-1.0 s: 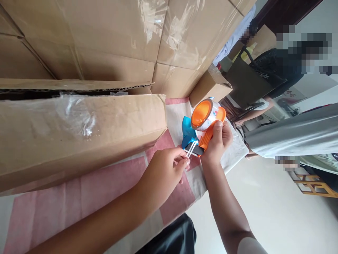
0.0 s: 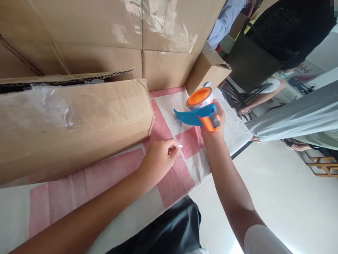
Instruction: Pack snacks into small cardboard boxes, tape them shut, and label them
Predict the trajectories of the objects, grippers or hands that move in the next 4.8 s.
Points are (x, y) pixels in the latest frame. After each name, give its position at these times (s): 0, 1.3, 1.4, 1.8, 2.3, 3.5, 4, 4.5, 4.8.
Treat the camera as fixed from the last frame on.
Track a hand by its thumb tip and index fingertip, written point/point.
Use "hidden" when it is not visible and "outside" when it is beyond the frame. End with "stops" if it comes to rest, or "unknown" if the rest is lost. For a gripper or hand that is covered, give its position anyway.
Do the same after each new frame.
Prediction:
orange and blue tape dispenser: (201, 110) (186, 102) stops
strip of clear tape: (180, 148) (165, 181) (144, 186) (87, 185) (74, 100) hidden hidden hidden hidden
left hand: (178, 150)/(180, 154) (174, 201)/(151, 183) (154, 207)/(128, 186) (90, 210)/(77, 182) (85, 160)/(77, 148) unknown
right hand: (215, 96)/(206, 106) (164, 171)/(170, 168) (139, 179)/(146, 169) unknown

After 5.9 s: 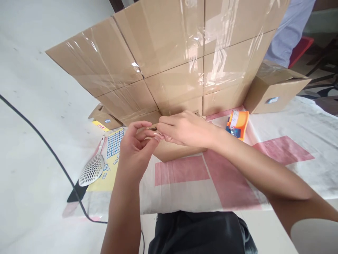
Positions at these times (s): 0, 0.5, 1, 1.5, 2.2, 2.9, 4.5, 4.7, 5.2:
small cardboard box: (178, 147) (178, 147) (178, 147) (178, 147) (178, 147) (178, 147) (178, 147) (178, 147) (177, 136)
strip of clear tape: (160, 135) (151, 138) (150, 144) (171, 133) (175, 139) (176, 133) (171, 125) (173, 126) (173, 128)
left hand: (161, 137)/(151, 127) (154, 141)/(150, 136) (148, 144)/(143, 134) (172, 141)/(171, 142) (172, 149)/(175, 156) (181, 143)/(175, 140) (174, 131)/(176, 144) (174, 131)/(175, 145) (176, 133)/(176, 144)
right hand: (162, 130)/(165, 133) (155, 127)/(156, 129) (149, 124)/(156, 145) (173, 127)/(178, 127) (179, 130)/(192, 132) (182, 124)/(188, 128) unknown

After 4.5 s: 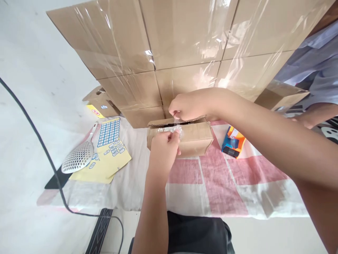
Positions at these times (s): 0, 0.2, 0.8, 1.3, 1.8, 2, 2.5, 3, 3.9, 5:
small cardboard box: (182, 138) (182, 138) (182, 137) (187, 137) (187, 144) (188, 142) (186, 140) (183, 135) (185, 129) (240, 156)
strip of clear tape: (176, 125) (177, 126) (177, 128) (177, 126) (174, 125) (175, 125) (176, 126) (176, 126) (176, 126) (227, 130)
left hand: (179, 131)/(178, 146) (178, 131)/(177, 146) (180, 134)/(178, 145) (183, 134)/(177, 142) (182, 136)/(168, 138) (181, 134)/(176, 135) (180, 146)/(183, 136) (180, 147)/(185, 136) (182, 145)/(183, 136) (162, 170)/(158, 164)

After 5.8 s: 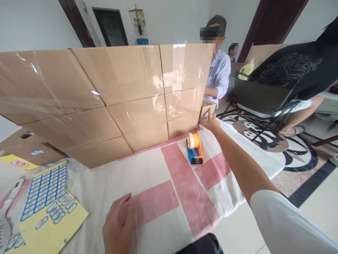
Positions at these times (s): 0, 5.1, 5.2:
white snack bag: hidden outside (67, 178)
right hand: (198, 122)/(209, 111) (203, 129)/(204, 128) (203, 129)/(203, 128)

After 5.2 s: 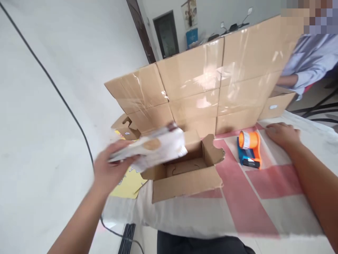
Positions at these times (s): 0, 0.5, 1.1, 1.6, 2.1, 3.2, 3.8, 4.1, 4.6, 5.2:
small cardboard box: (185, 171) (185, 171) (180, 159) (180, 161) (180, 165) stops
white snack bag: (153, 147) (186, 164) hidden hidden hidden hidden hidden hidden hidden hidden
sheet of blue labels: (133, 150) (133, 150) (133, 150) (133, 150) (133, 150) (142, 231) (148, 224) (148, 223) (154, 222) (166, 222)
left hand: (134, 151)/(125, 146) (146, 159)/(144, 151) (156, 166)/(149, 152) (171, 174)/(170, 164) (163, 178)/(157, 175) outside (147, 225)/(149, 214) (150, 226)/(150, 224) (156, 227)/(155, 233) (167, 224)/(167, 214)
right hand: (267, 128)/(267, 127) (266, 120)/(262, 118) (202, 148)/(198, 129) (231, 140)/(227, 131) (211, 174)/(211, 140) (152, 210)/(147, 208) (154, 221)/(158, 235) (158, 226)/(161, 241) (162, 227)/(167, 241) (168, 216)/(173, 226)

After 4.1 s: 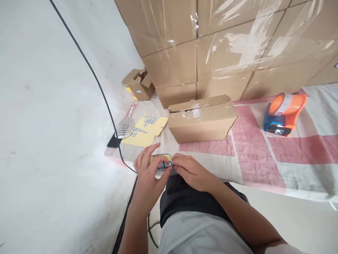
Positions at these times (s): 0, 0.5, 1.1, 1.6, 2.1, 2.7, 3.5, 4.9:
sheet of blue labels: (164, 163) (171, 162) (181, 164) (177, 162) (175, 166) (135, 122) (149, 128) (149, 128)
small blue and white label: hidden hidden hidden hidden (173, 170) (136, 179) (202, 163) (211, 155)
left hand: (167, 164)/(167, 162) (172, 166)/(172, 170) (182, 165)/(183, 158) (176, 165)/(177, 167) (167, 167)/(172, 169) (129, 181)/(132, 179) (198, 164)/(198, 161) (206, 157)/(208, 158)
right hand: (174, 165)/(177, 175) (179, 165)/(183, 175) (184, 159)/(188, 167) (182, 166)/(186, 173) (179, 167)/(181, 173) (141, 111)/(141, 109) (206, 166)/(207, 172) (219, 158)/(214, 154)

